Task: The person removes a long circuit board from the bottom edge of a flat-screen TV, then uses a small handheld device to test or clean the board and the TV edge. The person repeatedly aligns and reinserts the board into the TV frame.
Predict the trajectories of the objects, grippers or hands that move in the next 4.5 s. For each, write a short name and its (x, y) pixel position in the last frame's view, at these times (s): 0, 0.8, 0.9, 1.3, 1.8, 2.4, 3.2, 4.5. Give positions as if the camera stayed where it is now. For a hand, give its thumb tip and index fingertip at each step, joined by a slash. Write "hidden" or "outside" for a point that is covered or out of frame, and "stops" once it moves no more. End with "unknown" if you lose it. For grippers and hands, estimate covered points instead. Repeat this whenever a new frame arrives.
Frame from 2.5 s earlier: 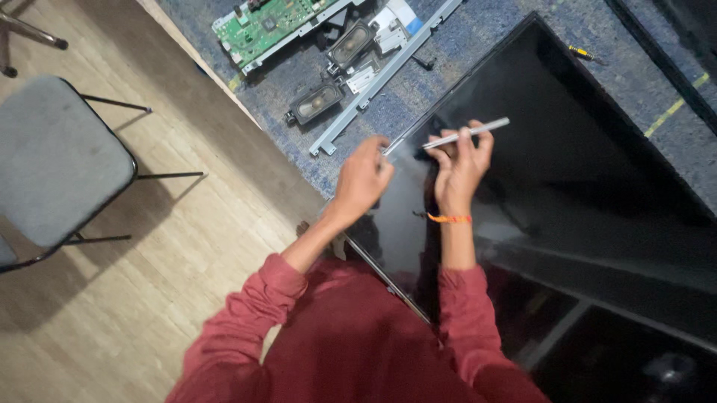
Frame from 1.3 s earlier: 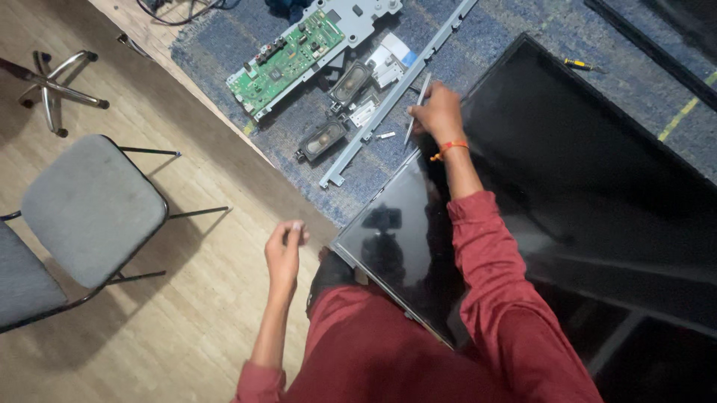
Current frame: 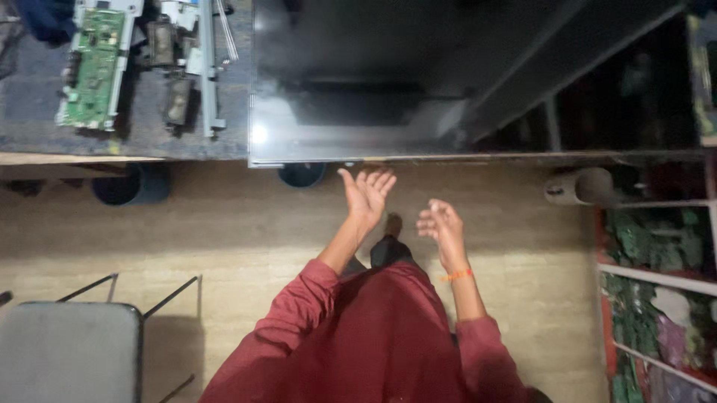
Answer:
long narrow green circuit board: hidden (450, 175) (457, 171) (462, 176) (456, 179) (465, 177) (465, 172) (474, 162)
left hand: (339, 171)/(366, 169) (353, 176)/(356, 165) (354, 178)/(355, 167) (358, 175)/(356, 167) (349, 174)/(349, 168) (346, 173)/(350, 166) (361, 173)/(362, 165) (395, 161)/(398, 153)
right hand: (436, 211)/(432, 205) (566, 178)/(541, 167) (562, 176)/(542, 168) (575, 179)/(550, 168) (583, 174)/(569, 167) (599, 175)/(573, 164) (604, 168)/(577, 159) (572, 160)/(557, 153)

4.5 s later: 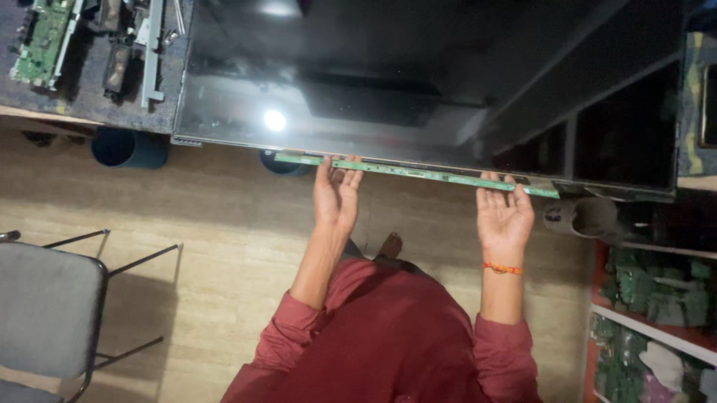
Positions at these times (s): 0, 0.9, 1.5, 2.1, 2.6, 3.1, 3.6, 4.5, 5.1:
long narrow green circuit board: (414, 174) (426, 172) (422, 170) (422, 178) (421, 177) (422, 175) (417, 175) (436, 192) (435, 196)
left hand: (324, 160)/(336, 152) (292, 162)/(322, 149) (283, 167)/(325, 146) (288, 177)/(320, 152) (289, 175)/(320, 153) (300, 164)/(321, 149) (308, 165)/(316, 152) (307, 184)/(327, 186) (192, 154)/(196, 151)
right hand: (519, 186)/(508, 177) (528, 192)/(516, 181) (526, 191)/(515, 181) (526, 191)/(512, 179) (526, 188)/(513, 178) (526, 184)/(515, 179) (521, 185)/(510, 182) (426, 181)/(421, 179) (428, 189)/(422, 189)

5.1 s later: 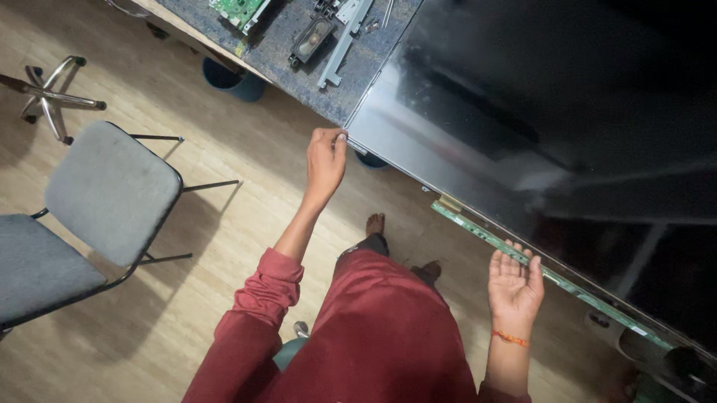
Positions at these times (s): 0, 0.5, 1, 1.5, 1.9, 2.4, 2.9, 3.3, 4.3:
long narrow green circuit board: (540, 269) (543, 274) (545, 271) (541, 274) (539, 276) (524, 272) (517, 270) (522, 270) (527, 270)
left hand: (342, 137)/(344, 134) (346, 120)/(341, 136) (350, 126)/(339, 137) (345, 133)/(338, 133) (400, 205)/(402, 207) (454, 224)/(456, 226) (484, 241)/(488, 245) (497, 245)/(501, 243) (499, 246)/(503, 242)
right hand: (538, 260)/(530, 256) (542, 266)/(533, 259) (543, 266)/(535, 258) (535, 265)/(526, 258) (526, 273)/(518, 262) (575, 313)/(543, 293) (656, 342)/(635, 324) (659, 344)/(630, 320) (665, 347)/(638, 322)

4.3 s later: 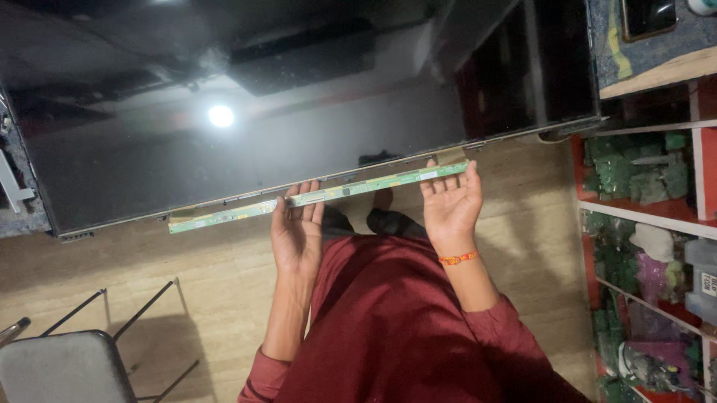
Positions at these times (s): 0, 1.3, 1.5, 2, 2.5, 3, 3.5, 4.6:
left hand: (278, 198)/(297, 185) (278, 198)/(296, 186) (278, 198)/(295, 187) (281, 200)/(294, 190) (282, 197)/(295, 191) (285, 200)/(298, 195) (286, 201)/(299, 196) (292, 201)/(306, 196)
right hand: (476, 165)/(455, 155) (495, 178)/(458, 160) (492, 177)/(460, 163) (486, 177)/(458, 162) (508, 178)/(491, 174) (597, 130)/(599, 126) (603, 126)/(602, 120) (609, 117)/(604, 115)

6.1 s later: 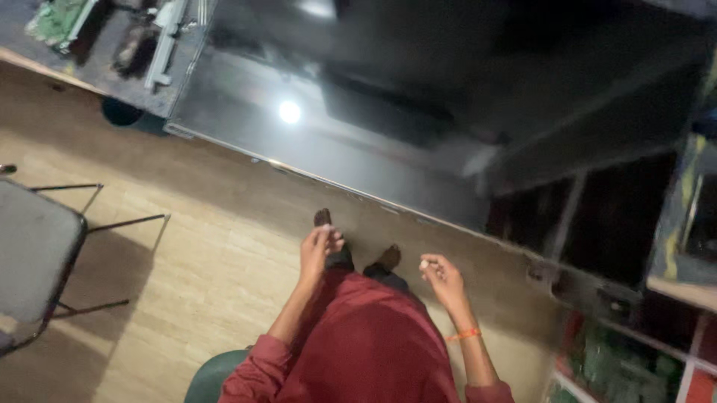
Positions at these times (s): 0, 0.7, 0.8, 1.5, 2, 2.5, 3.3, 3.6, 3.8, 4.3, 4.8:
left hand: (325, 229)/(333, 229) (264, 292)/(271, 294) (254, 292)/(263, 294) (106, 258)/(119, 256) (1, 254)/(24, 255) outside outside outside outside outside outside
right hand: (426, 266)/(423, 259) (314, 225)/(316, 217) (282, 229)/(285, 219) (71, 186)/(81, 179) outside outside outside outside outside outside outside

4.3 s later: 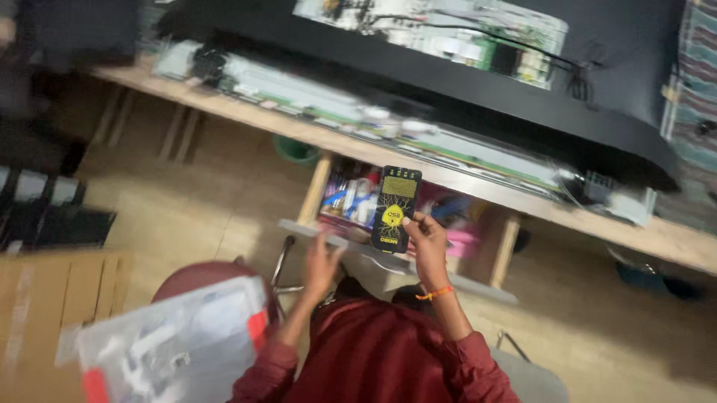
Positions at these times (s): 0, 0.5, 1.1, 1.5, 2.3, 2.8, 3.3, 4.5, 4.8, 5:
wooden drawer with grey front: (409, 233) (472, 227) hidden hidden hidden hidden hidden hidden hidden hidden
black and yellow phone screen protector: (395, 209) (546, 342) outside outside outside outside outside outside outside outside
left hand: (344, 246)/(329, 227) (560, 301)/(561, 284) outside/(700, 388) outside outside outside outside outside outside outside
right hand: (406, 221)/(406, 217) (568, 342)/(560, 335) outside outside outside outside outside outside outside outside

